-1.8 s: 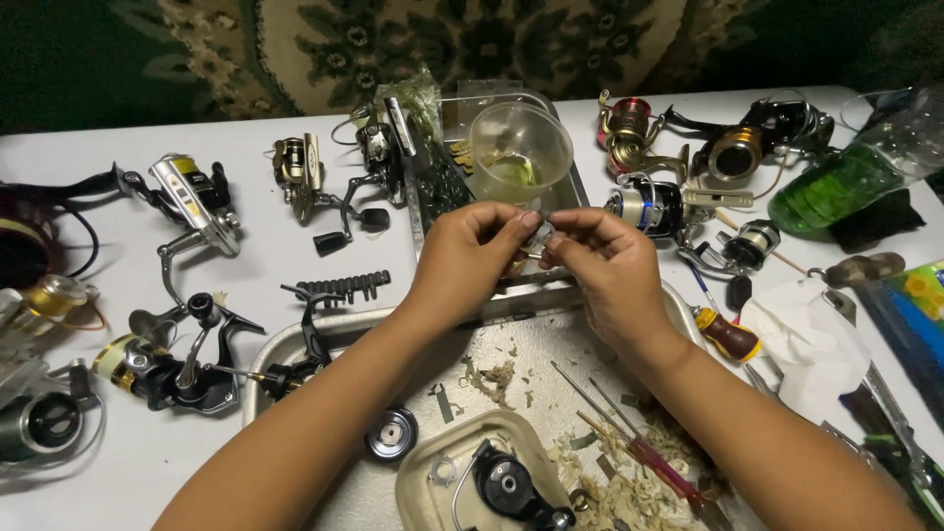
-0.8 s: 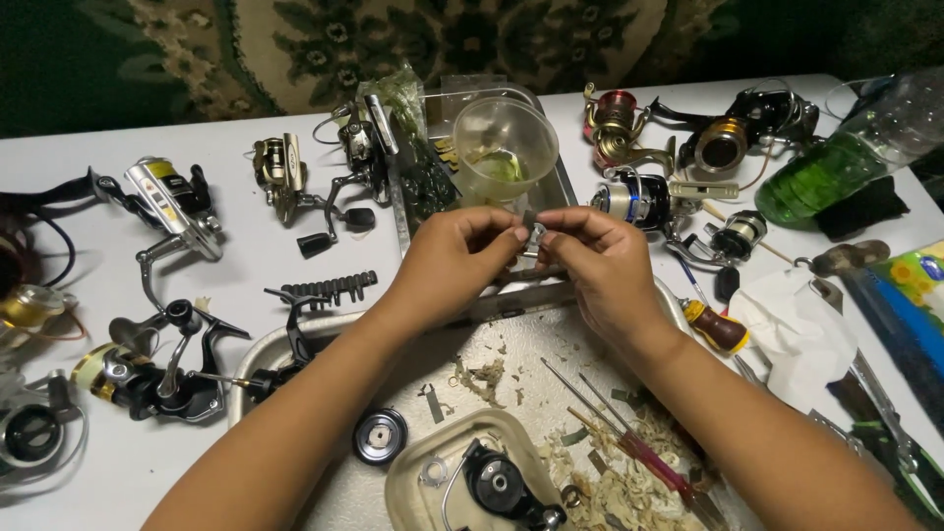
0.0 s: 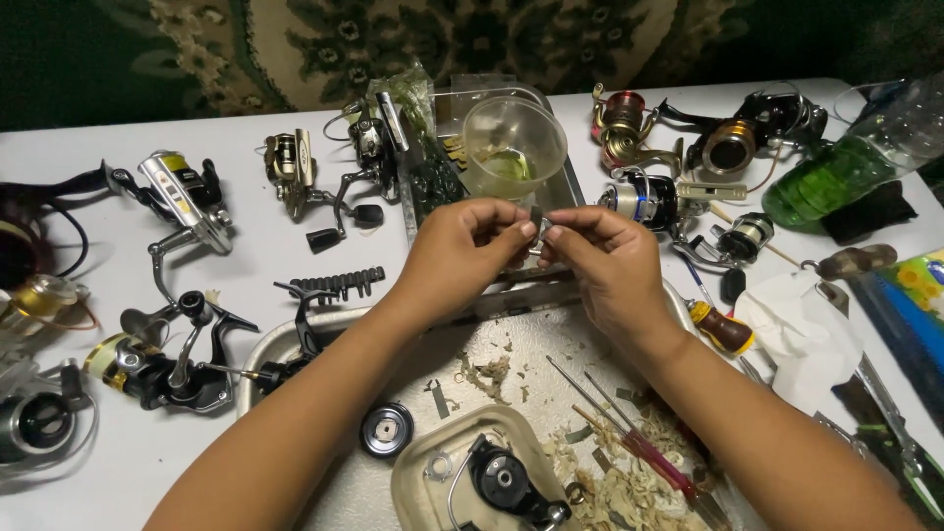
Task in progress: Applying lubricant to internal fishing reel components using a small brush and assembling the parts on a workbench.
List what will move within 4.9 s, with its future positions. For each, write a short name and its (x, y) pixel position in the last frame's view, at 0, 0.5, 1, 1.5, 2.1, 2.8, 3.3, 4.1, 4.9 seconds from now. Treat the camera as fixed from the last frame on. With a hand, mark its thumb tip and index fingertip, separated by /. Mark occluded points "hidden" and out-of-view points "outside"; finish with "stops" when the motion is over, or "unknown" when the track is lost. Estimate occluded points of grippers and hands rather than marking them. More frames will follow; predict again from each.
right hand: (551, 231)/(554, 213) (553, 232)/(557, 220) (549, 235)/(554, 226) (543, 239)/(549, 229) (543, 241)/(549, 233) (563, 222)/(566, 211) (550, 233)/(554, 221) (546, 225)/(550, 204) (539, 237)/(545, 216)

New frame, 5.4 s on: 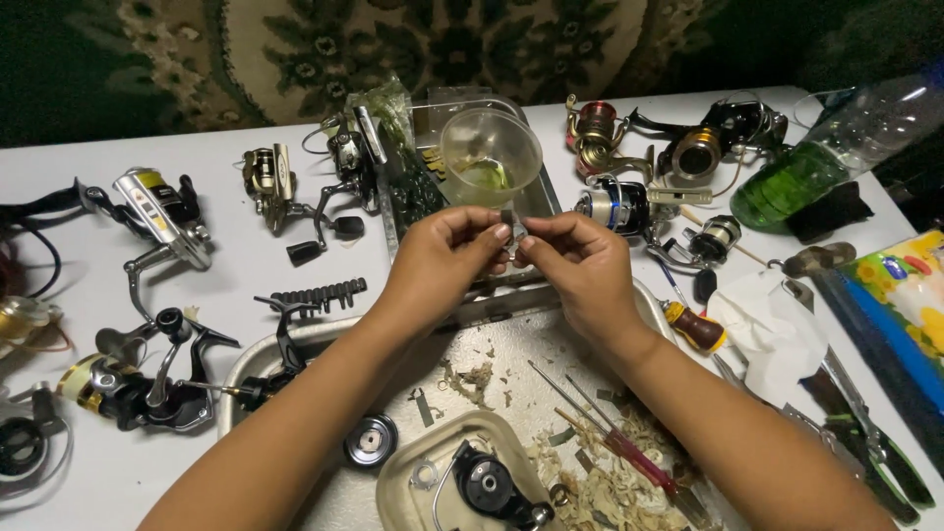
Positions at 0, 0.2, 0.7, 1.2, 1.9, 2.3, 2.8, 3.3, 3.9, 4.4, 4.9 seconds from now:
small metal ball bearing: (518, 233) (518, 234) (521, 230) (516, 236) (515, 233) (510, 238) (512, 238) (516, 239) (516, 242) (512, 244) (508, 250)
left hand: (501, 236)/(502, 223) (499, 230)/(499, 220) (506, 237)/(501, 220) (499, 234)/(504, 226) (501, 239)/(506, 222) (497, 233)/(505, 234) (498, 236)/(508, 236) (506, 240)/(517, 234) (505, 244)/(509, 243) (497, 244)/(504, 245) (496, 250)/(503, 253)
right hand: (521, 241)/(526, 221) (521, 243)/(526, 222) (523, 236)/(531, 209) (514, 245)/(520, 225) (516, 239)/(520, 223) (508, 247)/(514, 231) (509, 248)/(513, 233) (517, 244)/(520, 231) (518, 250)/(519, 237) (516, 254)/(516, 241) (510, 263)/(508, 250)

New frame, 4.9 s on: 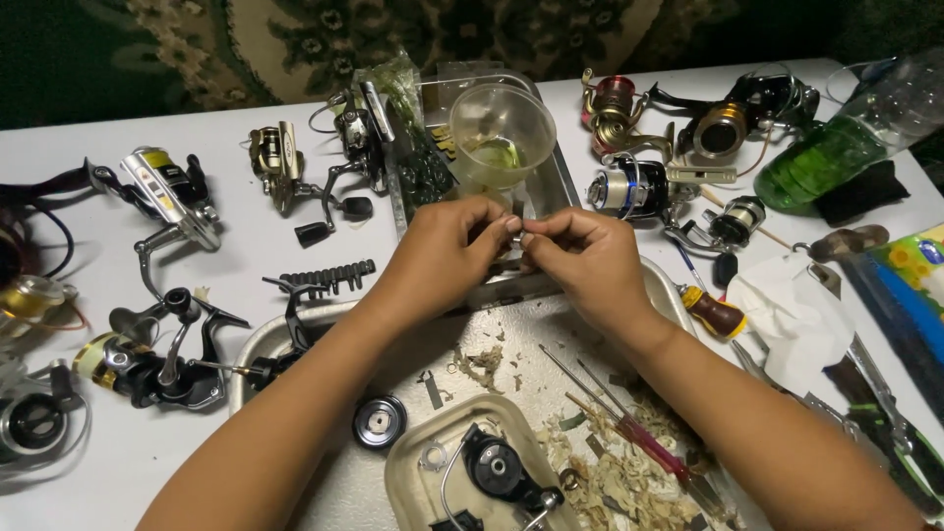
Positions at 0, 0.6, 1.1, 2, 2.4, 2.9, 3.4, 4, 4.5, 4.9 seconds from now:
small metal ball bearing: (521, 229) (524, 224) (524, 215) (530, 210) (526, 210) (527, 216) (526, 227) (531, 226) (552, 197) (561, 184)
small dark sandpaper strip: (518, 211) (515, 206) (509, 200) (505, 202) (515, 205) (515, 202) (520, 207) (523, 212) (484, 181) (497, 207)
left hand: (508, 228)/(515, 232) (511, 220)/(519, 227) (506, 217)/(515, 221) (504, 215)/(509, 206) (508, 224)/(515, 200) (506, 218)/(514, 209) (515, 222)/(521, 220) (525, 227)/(532, 217) (479, 195)/(482, 197) (523, 276)/(533, 267)
right hand: (522, 242)/(520, 229) (524, 233)/(521, 219) (524, 230)/(528, 200) (538, 216)/(539, 191) (532, 217)/(530, 187) (529, 222)/(532, 201) (527, 232)/(529, 215) (537, 225)/(539, 210) (559, 201)/(553, 184) (571, 189)/(564, 176)

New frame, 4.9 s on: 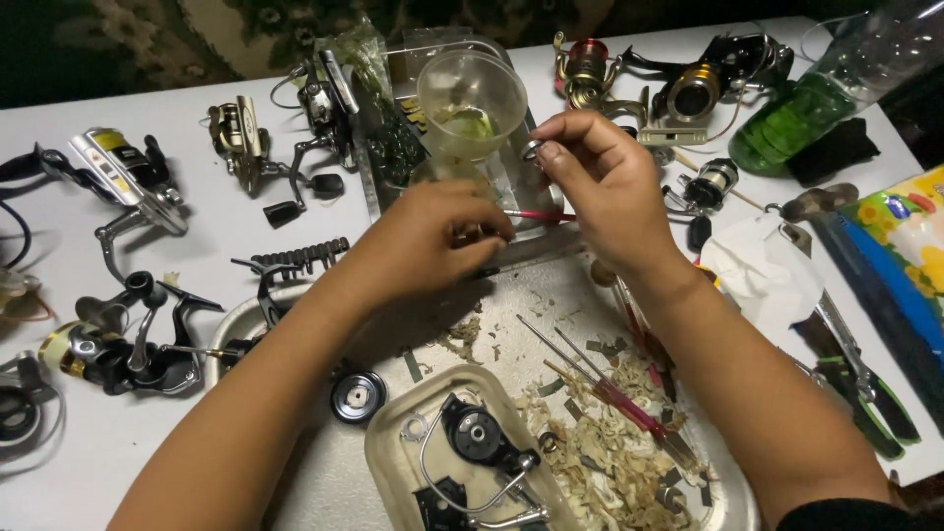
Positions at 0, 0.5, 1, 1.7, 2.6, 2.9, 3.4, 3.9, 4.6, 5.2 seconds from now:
small metal ball bearing: (531, 150) (519, 160) (510, 170) (497, 181) (431, 131) (426, 144) (437, 151) (444, 159) (454, 167) (455, 166)
small dark sandpaper strip: (471, 178) (489, 211) (507, 246) hidden (493, 274) stops
small red-handled brush: (528, 215) (528, 215) (528, 215) hidden (504, 190) (514, 177) (495, 188) (525, 161) (518, 162) (524, 169)
left hand: (497, 246)/(507, 236) (510, 278)/(501, 272) (503, 272)/(498, 274) (504, 192)/(504, 162) (429, 142)/(431, 121) (436, 155)/(433, 123) (441, 165)/(440, 124) (442, 176)/(445, 136) (449, 181)/(456, 147) (450, 172)/(454, 143)
right hand: (541, 155)/(534, 141) (534, 159)/(528, 146) (522, 169)/(518, 160) (503, 184)/(501, 177) (527, 204)/(509, 195) (512, 199)/(503, 182) (492, 204)/(481, 192) (527, 165)/(522, 157) (518, 165)/(512, 158) (528, 170)/(522, 161)

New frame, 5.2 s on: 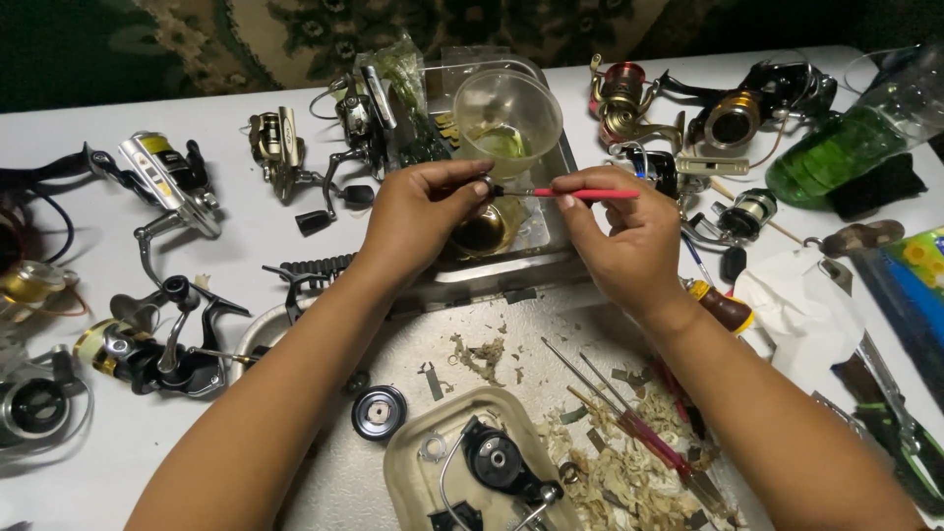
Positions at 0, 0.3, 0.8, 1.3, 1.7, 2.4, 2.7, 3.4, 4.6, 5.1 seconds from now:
small red-handled brush: (561, 193) (561, 192) (575, 182) (576, 185) (576, 186) (571, 173) (559, 123) (536, 124) (567, 178) (572, 174)
left hand: (482, 190)/(487, 162) (488, 190)/(490, 164) (498, 195)/(494, 149) (486, 179)/(489, 159) (479, 173)/(483, 163) (487, 183)/(478, 155) (491, 194)/(490, 165) (492, 202)/(487, 165) (494, 197)/(486, 159) (496, 209)/(492, 169)
right hand: (563, 193)/(557, 183) (560, 194)/(556, 185) (577, 187)/(570, 177) (582, 188)/(577, 178) (579, 192)/(576, 183) (568, 179)/(567, 169) (551, 129)/(549, 114) (538, 117)/(537, 110) (578, 172)/(569, 168) (583, 168)/(572, 164)

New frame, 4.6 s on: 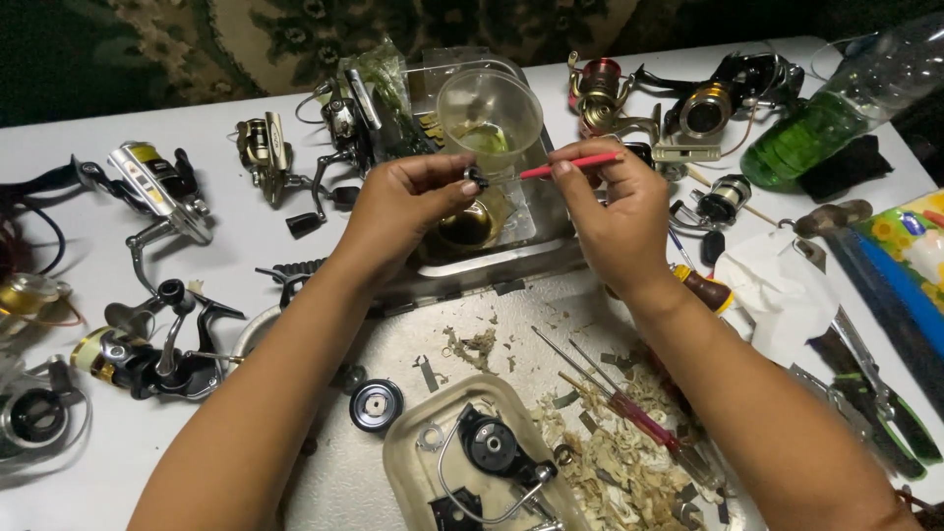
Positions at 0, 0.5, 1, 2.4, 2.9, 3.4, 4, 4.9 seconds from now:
small metal ball bearing: (472, 174) (477, 184) (476, 193) (474, 185) (474, 186) (477, 188) (478, 184) (482, 180)
small red-handled brush: (547, 170) (551, 165) (553, 141) (530, 166) (540, 172) (541, 184) (556, 171) (555, 174)
left hand: (479, 191)/(469, 155) (482, 203)/(476, 165) (483, 209)/(478, 181) (470, 201)/(475, 168) stops
right hand: (557, 164)/(549, 160) (562, 159)/(551, 157) (560, 144)/(554, 135) (538, 164)/(533, 157) (552, 167)/(544, 160) (549, 180)/(540, 178) (568, 168)/(557, 165) (564, 173)/(553, 166)

